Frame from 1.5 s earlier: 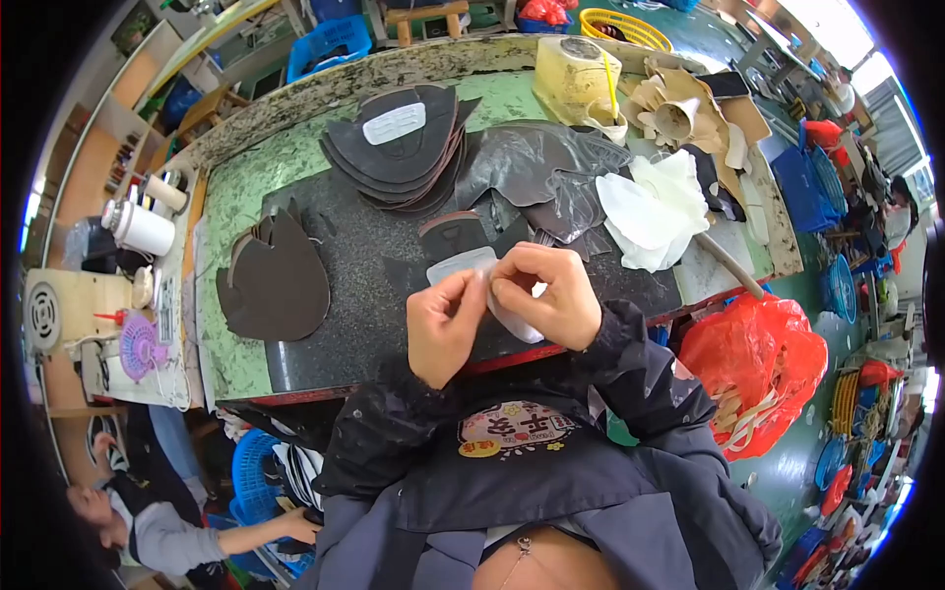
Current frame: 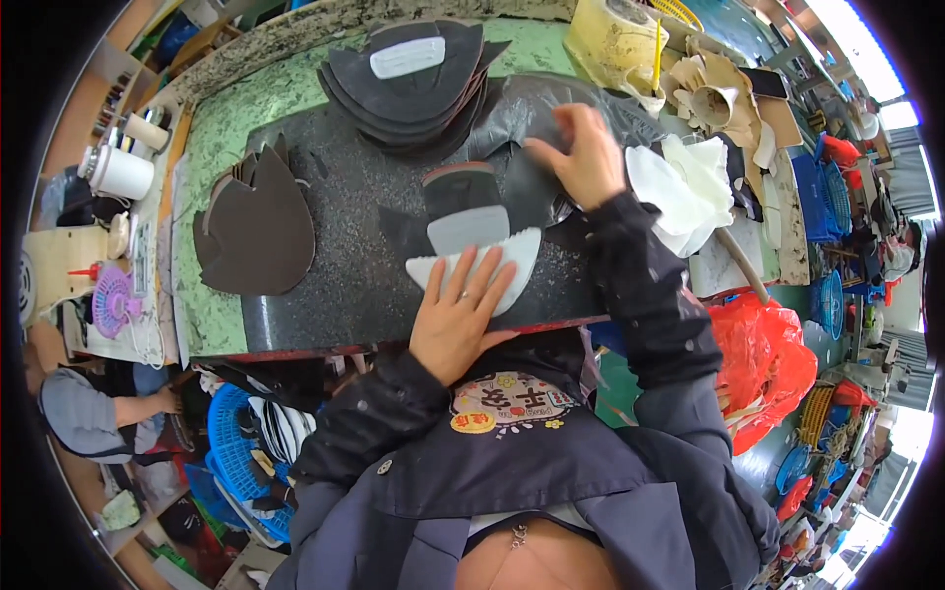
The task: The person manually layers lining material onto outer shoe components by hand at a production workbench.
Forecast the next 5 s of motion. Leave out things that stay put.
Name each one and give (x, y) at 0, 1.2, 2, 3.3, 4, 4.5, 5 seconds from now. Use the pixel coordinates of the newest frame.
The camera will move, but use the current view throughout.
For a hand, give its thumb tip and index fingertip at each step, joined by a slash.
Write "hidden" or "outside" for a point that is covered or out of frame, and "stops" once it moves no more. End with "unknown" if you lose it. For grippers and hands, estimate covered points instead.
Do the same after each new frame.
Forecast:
black shoe upper with grey patch: (467, 221) (467, 221) (467, 221) (467, 221) (467, 221) (467, 221) (246, 160)
white crescent toe reinforcement: (480, 271) hidden (463, 328) hidden hidden hidden hidden
dark brown lining piece: (534, 180) (501, 288) (518, 277) (457, 302) (447, 289) (441, 284) (273, 222)
clear plastic backing film: hidden (526, 240) (572, 345) hidden hidden hidden hidden
left hand: (508, 336)/(509, 268) (457, 283)/(461, 277) (515, 214)/(508, 205) (406, 274)/(402, 281) (368, 261)/(351, 256) (432, 343)/(424, 283) (241, 302)/(244, 265)
right hand: (534, 139)/(559, 124) (469, 282)/(467, 296) (600, 377)/(607, 380) (508, 258)/(531, 266) (424, 350)/(411, 269) (439, 337)/(426, 263) (642, 217)/(670, 180)

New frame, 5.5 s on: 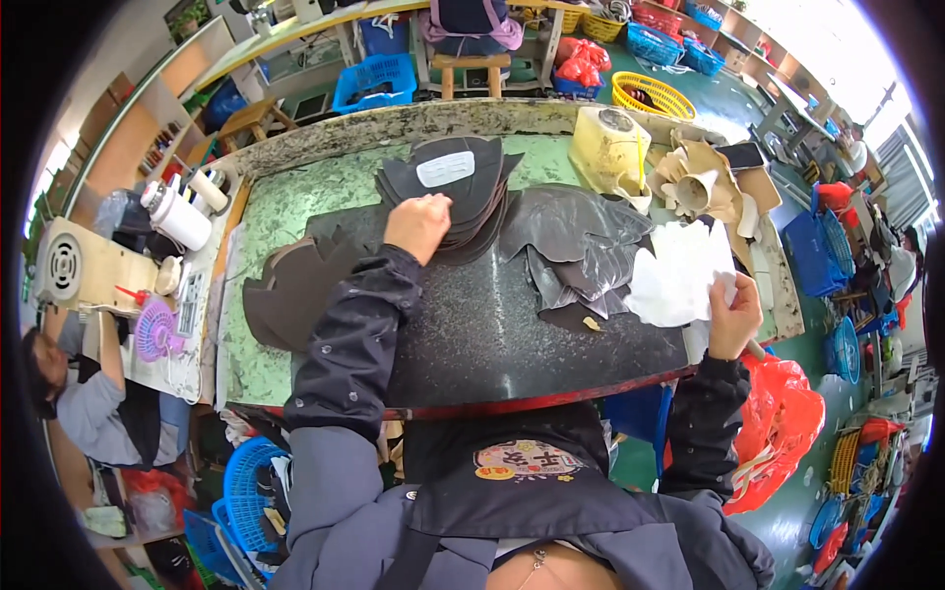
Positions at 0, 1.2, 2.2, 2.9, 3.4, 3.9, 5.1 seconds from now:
black shoe upper with grey patch: (446, 177) (467, 297) (474, 296) (466, 291) stops
white crescent toe reinforcement: (679, 283) (486, 322) stops
dark brown lining piece: hidden hidden (557, 273) (535, 362) (523, 370) (496, 363) (485, 356)
clear plastic backing film: hidden hidden hidden (539, 310) (544, 314) (477, 395) hidden
left hand: (446, 212)/(444, 205) (441, 332)/(434, 342) (457, 296)/(445, 262) (497, 345)/(503, 304) (486, 361)/(488, 356) (464, 314)/(464, 309) (433, 346)/(434, 348)
right hand: (716, 281)/(725, 275) (512, 324)/(507, 314) (551, 242)/(561, 234) (502, 338)/(498, 338) (503, 356)/(497, 358) (503, 420)/(508, 420) (537, 315)/(536, 315)

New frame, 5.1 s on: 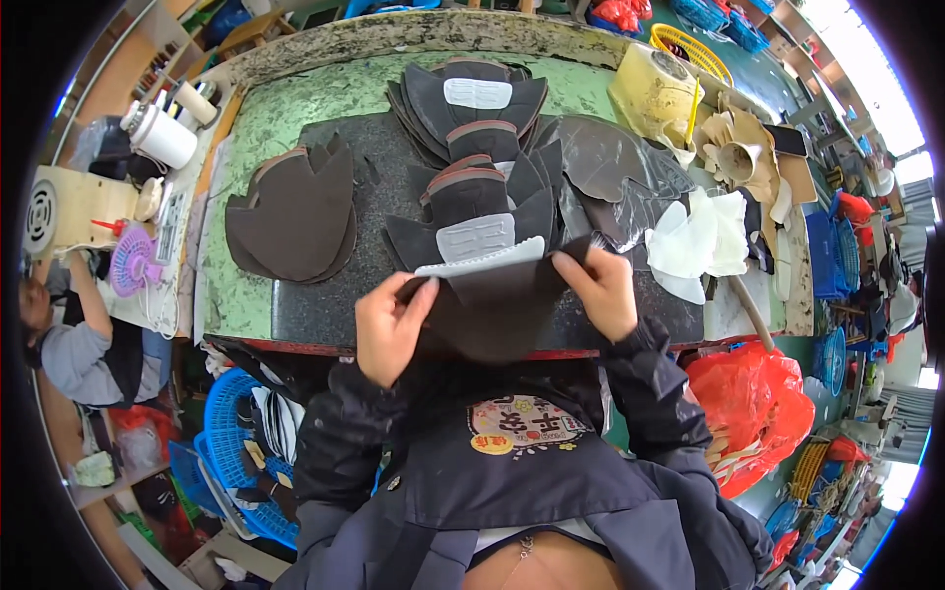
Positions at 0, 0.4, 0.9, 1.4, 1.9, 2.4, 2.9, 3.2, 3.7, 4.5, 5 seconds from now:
black shoe upper with grey patch: (474, 232) (474, 232) (474, 232) (467, 181) (424, 221) hidden hidden hidden hidden hidden hidden
white crescent toe reinforcement: hidden hidden hidden hidden hidden (673, 256) (646, 351) (572, 350) (562, 302) (532, 286) (552, 251)
dark brown lining piece: (495, 307) (483, 268) (462, 275) (481, 259) (430, 273) (303, 221) stops
left hand: (432, 285)/(432, 287) (429, 240)/(425, 248) (439, 274)/(434, 235) (452, 219)/(442, 182) (361, 236)/(359, 238) (593, 273)/(627, 231) (625, 281)/(668, 244) (534, 361)/(547, 356) (537, 309)/(541, 274) (468, 261)/(492, 256) (487, 249)/(503, 242)
right hand: (555, 261)/(553, 260) (533, 226)/(564, 243) (461, 300)/(440, 236) (496, 215)/(494, 157) (485, 189)/(468, 205) (670, 281)/(677, 236) (664, 370)/(673, 373) (592, 357)/(606, 345) (578, 287)/(558, 275) (551, 330)/(559, 325) (505, 311)/(519, 283)

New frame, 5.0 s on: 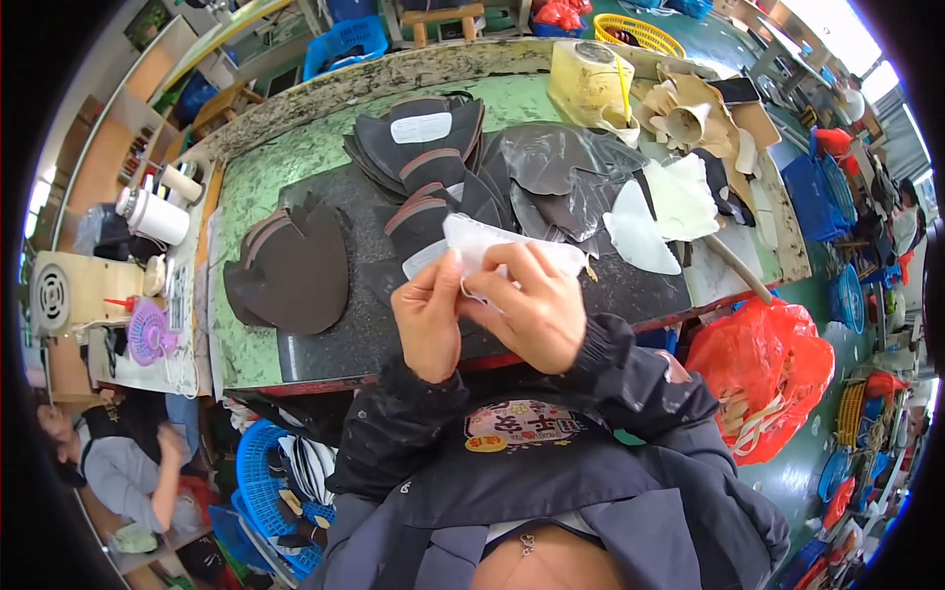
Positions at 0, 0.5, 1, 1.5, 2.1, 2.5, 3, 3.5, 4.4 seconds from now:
white crescent toe reinforcement: (502, 248) (484, 252) (460, 299) (456, 294) (466, 294) (450, 319) stops
dark brown lining piece: hidden hidden hidden hidden (547, 215) (488, 283) (480, 287) (474, 310) (448, 312)
clear plastic backing film: hidden hidden hidden hidden hidden (512, 261) (498, 250) (490, 261) (506, 365)
left hand: (448, 259)/(465, 251) (538, 351)/(532, 331) (430, 294)/(419, 288) (425, 287)/(413, 299) (470, 356)/(450, 302) (478, 254)/(486, 259) (432, 287)/(437, 271) (430, 316)/(434, 280) (426, 260)/(420, 249)
right hand: (473, 311)/(477, 283) (541, 277)/(522, 271) (490, 283)/(494, 278) (472, 375)/(445, 294) (541, 180)/(548, 175) (519, 335)/(506, 314) (453, 292)/(444, 282) (438, 306)/(431, 306) (544, 394)/(554, 398)

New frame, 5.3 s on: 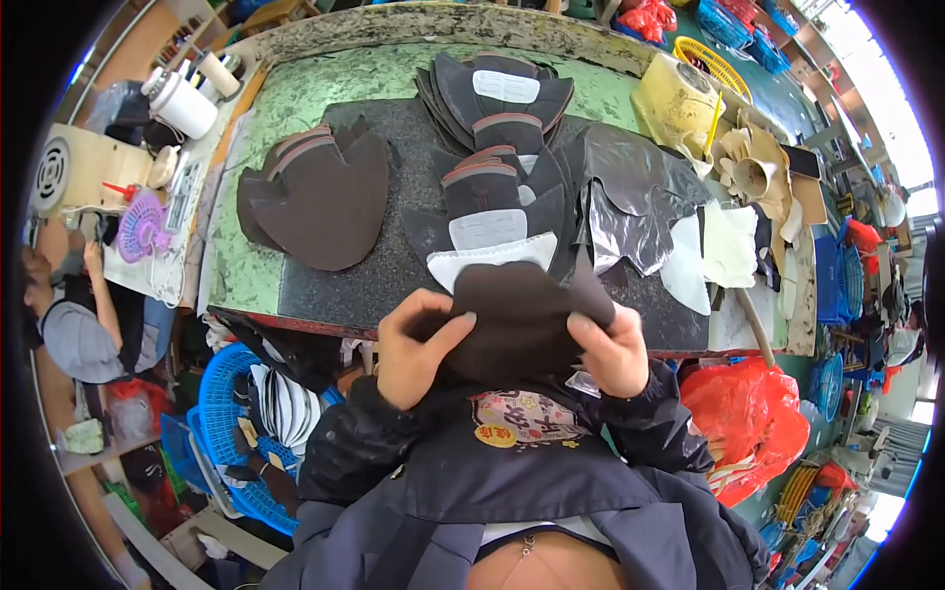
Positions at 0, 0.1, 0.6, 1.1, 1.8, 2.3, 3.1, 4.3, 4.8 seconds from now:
black shoe upper with grey patch: (487, 227) (487, 227) (487, 227) (487, 227) (504, 189) hidden hidden hidden hidden
white crescent toe reinforcement: (684, 265) (684, 265) (684, 265) (684, 265) (684, 265) (685, 268) (593, 292) (610, 271) (533, 249)
dark brown lining piece: (514, 322) (510, 328) (490, 254) (467, 249) (504, 256) (331, 195) stops
left hand: (466, 324)/(457, 313) (446, 331)/(443, 324) (445, 233)/(434, 241) (427, 225)/(405, 214) (468, 202)/(466, 197) (394, 203)/(383, 169) (558, 269)/(566, 245) (560, 301)/(543, 246) (494, 251)/(477, 260)
right hand: (571, 324)/(555, 300) (572, 323)/(565, 305) (547, 222)/(574, 240) (465, 286)/(459, 223) (519, 203)/(532, 174) (678, 269)/(700, 264) (594, 281)/(595, 256) (647, 263)/(625, 251) (546, 224)/(560, 208)

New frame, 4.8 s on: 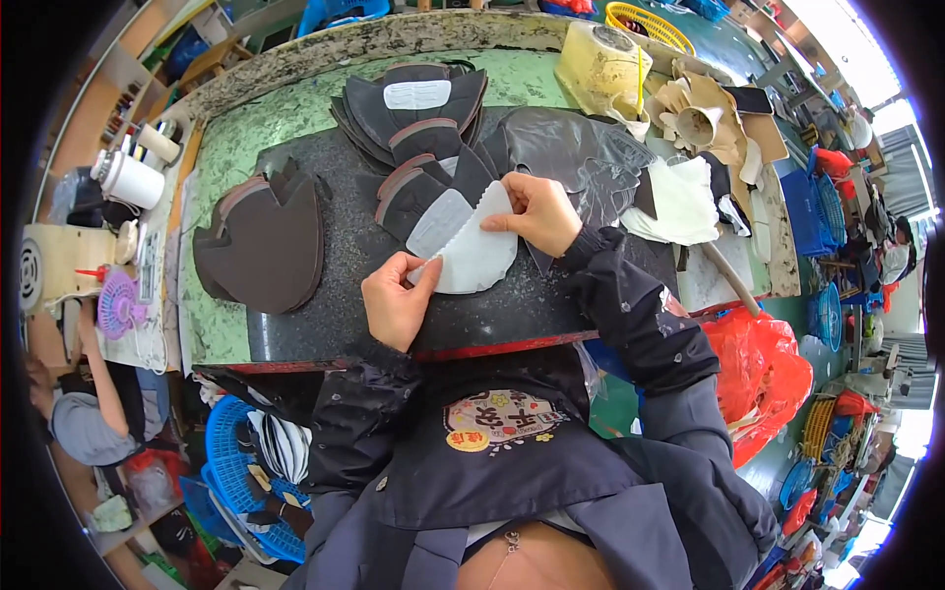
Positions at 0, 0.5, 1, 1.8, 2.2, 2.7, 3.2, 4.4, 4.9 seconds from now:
black shoe upper with grey patch: (439, 223) (437, 223) (427, 262) (436, 263) stops
white crescent toe reinforcement: (474, 252) (460, 260) (449, 308) (446, 356) stops
dark brown lining piece: hidden hidden (551, 189) (502, 297) (495, 298) (492, 297) (493, 290) (508, 309) (457, 355)
left hand: (438, 262)/(425, 273) (424, 230)/(379, 203) (394, 233)/(371, 210) (456, 283)/(464, 237) (445, 298)/(451, 270) (442, 298)/(449, 292) (450, 261)/(451, 271) (481, 418)/(493, 387) (412, 363)/(395, 345)
right hand: (485, 223)/(497, 204) (478, 310)/(458, 248) (525, 155)/(527, 136) (468, 271)/(459, 267) (458, 293)/(452, 293) (459, 295)/(458, 308) (449, 316)/(465, 320) (551, 293)/(507, 292) (533, 357)/(523, 350)

